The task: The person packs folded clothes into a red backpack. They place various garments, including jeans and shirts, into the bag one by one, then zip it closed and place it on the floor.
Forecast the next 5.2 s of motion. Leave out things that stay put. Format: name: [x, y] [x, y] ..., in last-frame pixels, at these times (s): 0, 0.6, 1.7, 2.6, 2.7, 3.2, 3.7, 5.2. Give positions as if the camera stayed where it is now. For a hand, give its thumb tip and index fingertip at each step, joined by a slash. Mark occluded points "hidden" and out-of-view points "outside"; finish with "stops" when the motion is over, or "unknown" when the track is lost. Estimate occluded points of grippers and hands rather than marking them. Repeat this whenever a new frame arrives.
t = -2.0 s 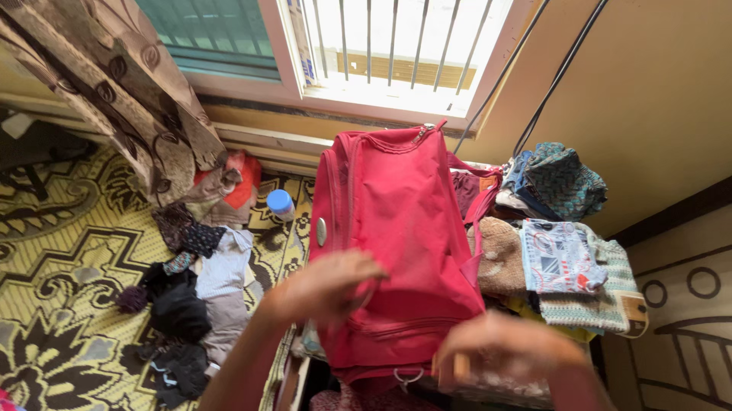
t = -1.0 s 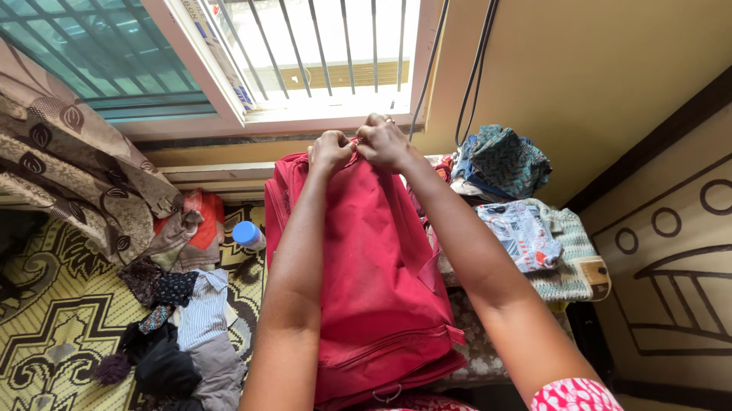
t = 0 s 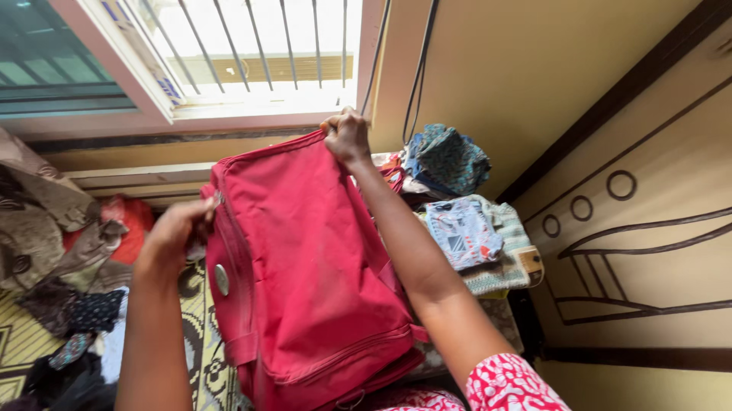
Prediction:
red duffel bag: [311, 268] [320, 261] [297, 275] [286, 280] [280, 277] [274, 277] [237, 282] [275, 285]
left hand: [209, 199]/[206, 216] [270, 365]/[277, 371] [314, 392]/[321, 400] [248, 360]/[251, 360] [244, 360]/[245, 360] [212, 355]/[219, 358] [334, 323]/[311, 300] [295, 216]/[296, 231]
right hand: [323, 124]/[326, 127] [327, 122]/[328, 123] [252, 313]/[274, 325] [258, 399]/[273, 388] [265, 392]/[271, 383] [310, 362]/[321, 366] [363, 345]/[394, 268] [342, 239]/[334, 237]

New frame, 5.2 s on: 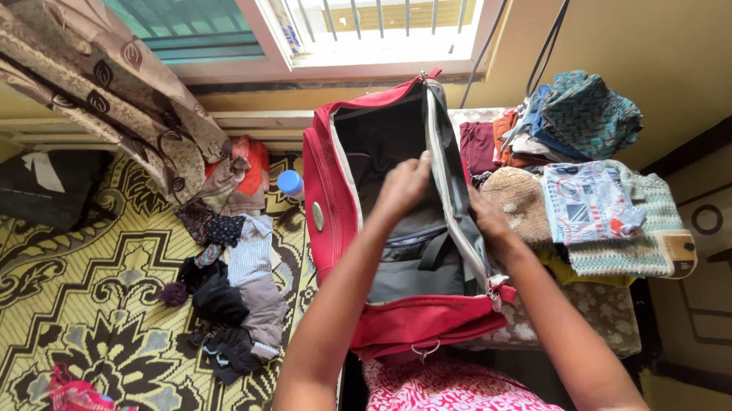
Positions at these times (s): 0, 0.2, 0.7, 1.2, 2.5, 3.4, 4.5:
red duffel bag: [400, 223] [413, 217] [406, 208] [404, 237] stops
tan knit hat: [518, 203] [518, 203] [518, 203] [518, 203] [518, 203] [518, 203] [607, 175]
left hand: [426, 152]/[419, 168] [403, 138]/[383, 141] [392, 148]/[369, 136] [392, 168]/[377, 148] [411, 175]/[386, 159] [397, 209]/[393, 193] [402, 213]/[401, 206]
right hand: [472, 187]/[460, 182] [483, 166]/[489, 149] [419, 140]/[441, 118] [391, 173]/[407, 154] [506, 186]/[496, 171] [539, 240]/[529, 193] [564, 204]/[623, 165]

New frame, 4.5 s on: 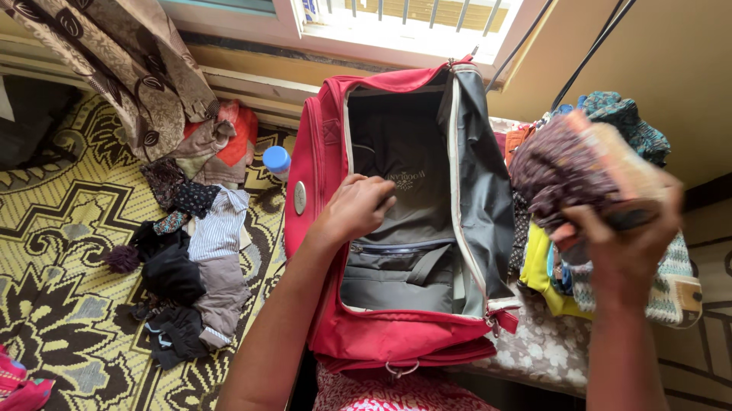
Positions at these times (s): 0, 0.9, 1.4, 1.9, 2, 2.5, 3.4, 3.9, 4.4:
tan knit hat: [623, 166] [418, 182] [388, 115] [386, 148] [381, 138] stops
orange patterned shorts: [566, 171] [366, 239] [365, 240] [367, 249] [365, 246] [374, 229] [425, 139] [437, 159] [436, 157]
left hand: [393, 202]/[392, 195] [385, 244]/[391, 217] [372, 249]/[363, 215] [372, 244]/[371, 226] [360, 230]/[369, 221] [331, 203]/[373, 201] [404, 176]/[395, 151] [387, 184]/[393, 158] [398, 176]/[414, 145]
right hand: [562, 207]/[622, 176] [440, 192]/[414, 164] [387, 150]/[398, 119] [366, 167]/[360, 137] [375, 147]/[368, 134] [364, 296]/[362, 223] [420, 135]/[423, 120] [431, 184]/[426, 157] [410, 192]/[419, 171]

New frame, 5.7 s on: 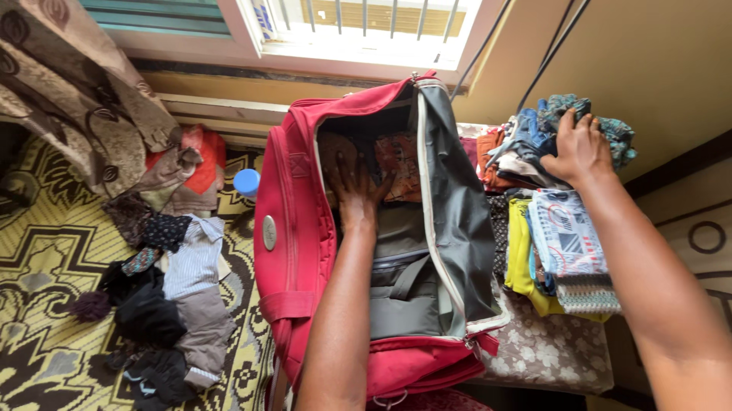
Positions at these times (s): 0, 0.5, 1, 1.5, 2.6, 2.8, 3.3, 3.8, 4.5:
teal patterned garment: [592, 131] [593, 120] hidden hidden [421, 219] [388, 235] [318, 250] [396, 172] [386, 110]
folded blue jeans: [547, 135] [552, 125] hidden hidden [334, 201] [327, 201] [289, 198] [355, 250] [312, 268]
left hand: [367, 197]/[392, 167] [367, 193]/[390, 164] [375, 191]/[392, 160] [396, 183]/[393, 195] [376, 268]/[358, 225] [368, 270]/[357, 229] [274, 249]/[296, 217] [301, 255]/[326, 245] [268, 284]/[288, 264]
right hand: [542, 161]/[573, 106] [556, 145]/[576, 117] unknown

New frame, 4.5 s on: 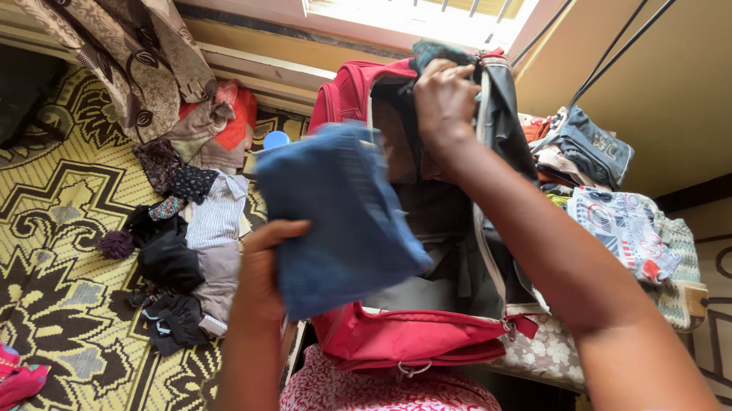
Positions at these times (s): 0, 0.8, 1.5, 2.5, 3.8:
teal patterned garment: [440, 66] [430, 103] [421, 133] stops
folded blue jeans: [341, 219] [374, 241] [376, 248] [435, 246] [425, 262]
light denim and striped clothes bundle: [589, 148] [589, 148] [589, 148] [589, 148] [591, 134]
left hand: [297, 227]/[317, 213] [370, 238]/[374, 228] [374, 229]/[373, 226] [415, 227]/[390, 204] [454, 268]/[449, 199]
right hand: [439, 90]/[448, 69] [380, 142]/[402, 125] [496, 168]/[499, 151] [458, 211]/[455, 173] [537, 145]/[584, 113]

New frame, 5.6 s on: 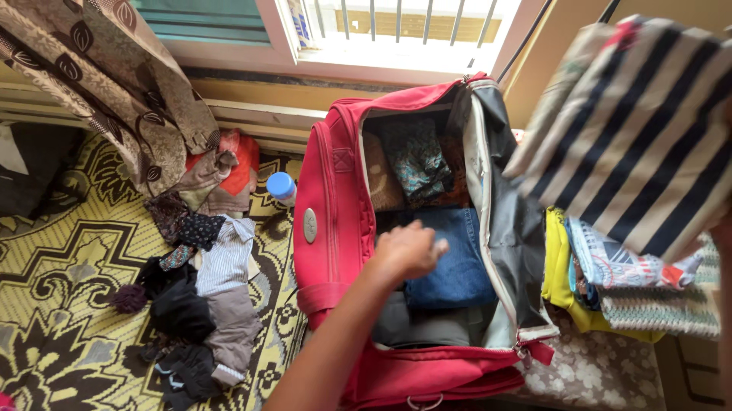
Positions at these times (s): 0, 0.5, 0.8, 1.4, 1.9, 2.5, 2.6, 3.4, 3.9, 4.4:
red duffel bag: [417, 245] [417, 245] [417, 245] [419, 232] [411, 237] [414, 234] [412, 234] [410, 229] stops
light denim and striped clothes bundle: [629, 137] [405, 222] [416, 203] [420, 159] [365, 227] [363, 248] stops
light blue printed shirt: [629, 257] [629, 257] [629, 257] [629, 257] [629, 257] [629, 257] [629, 257] [670, 208] [647, 248] hidden
left hand: [452, 243]/[434, 234] [341, 180]/[410, 187] [353, 192]/[417, 188] [341, 216]/[321, 176] [329, 210]/[319, 179] [334, 210]/[322, 183] [333, 208]/[320, 182] [345, 212]/[327, 181] [347, 216]/[329, 191] [336, 215]/[337, 188]
right hand: [674, 154]/[724, 119] [479, 285]/[405, 246] [413, 267]/[408, 166] [438, 177]/[429, 129] [343, 282]/[340, 268] [342, 283]/[332, 234] [352, 255]/[347, 216] [627, 265]/[661, 201] [617, 310]/[634, 238] unknown

